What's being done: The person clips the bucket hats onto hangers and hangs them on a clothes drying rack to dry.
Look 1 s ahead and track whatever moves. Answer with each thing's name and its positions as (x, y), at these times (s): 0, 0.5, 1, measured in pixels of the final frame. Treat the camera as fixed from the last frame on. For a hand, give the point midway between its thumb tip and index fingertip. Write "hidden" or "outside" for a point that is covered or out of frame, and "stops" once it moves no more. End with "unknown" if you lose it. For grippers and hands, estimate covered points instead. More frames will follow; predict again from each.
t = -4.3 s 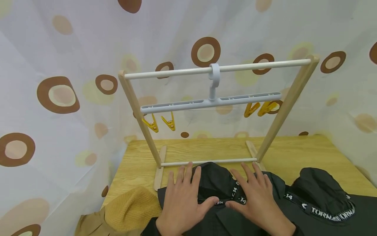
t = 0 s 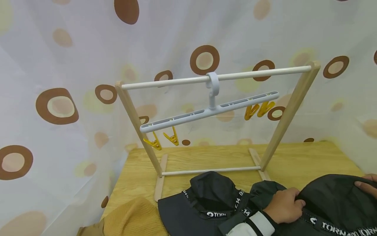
black bucket hat with lettered band: (340, 213) (339, 207) (309, 193)
left hand: (304, 199) (298, 184) (268, 154)

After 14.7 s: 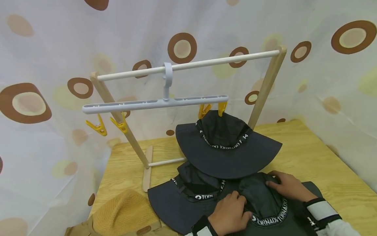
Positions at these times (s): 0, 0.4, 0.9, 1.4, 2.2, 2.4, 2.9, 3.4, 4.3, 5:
dark green bucket hat with lettered band: (265, 208) (271, 213) (276, 214) (268, 210) (250, 204) (248, 204) (244, 201) (235, 200) (218, 182) (201, 167)
left hand: (250, 203) (250, 201) (258, 186) (252, 175) (246, 174) (247, 177) (241, 174) (235, 170) (213, 146) (195, 130)
right hand: (268, 176) (273, 181) (277, 183) (272, 174) (259, 179) (256, 178) (253, 175) (250, 174) (235, 152) (216, 137)

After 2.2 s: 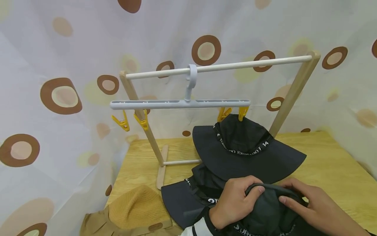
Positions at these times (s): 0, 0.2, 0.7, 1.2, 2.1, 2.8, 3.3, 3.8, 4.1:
dark green bucket hat with lettered band: (268, 215) (266, 214) (262, 211) (253, 209) (236, 188) (219, 171) (205, 159) (205, 156) (205, 154)
left hand: (265, 183) (266, 186) (260, 182) (254, 177) (232, 150) (213, 133) (200, 126) (197, 124) (199, 120)
right hand: (279, 189) (276, 188) (273, 185) (269, 183) (255, 158) (236, 141) (231, 113) (226, 111) (229, 110)

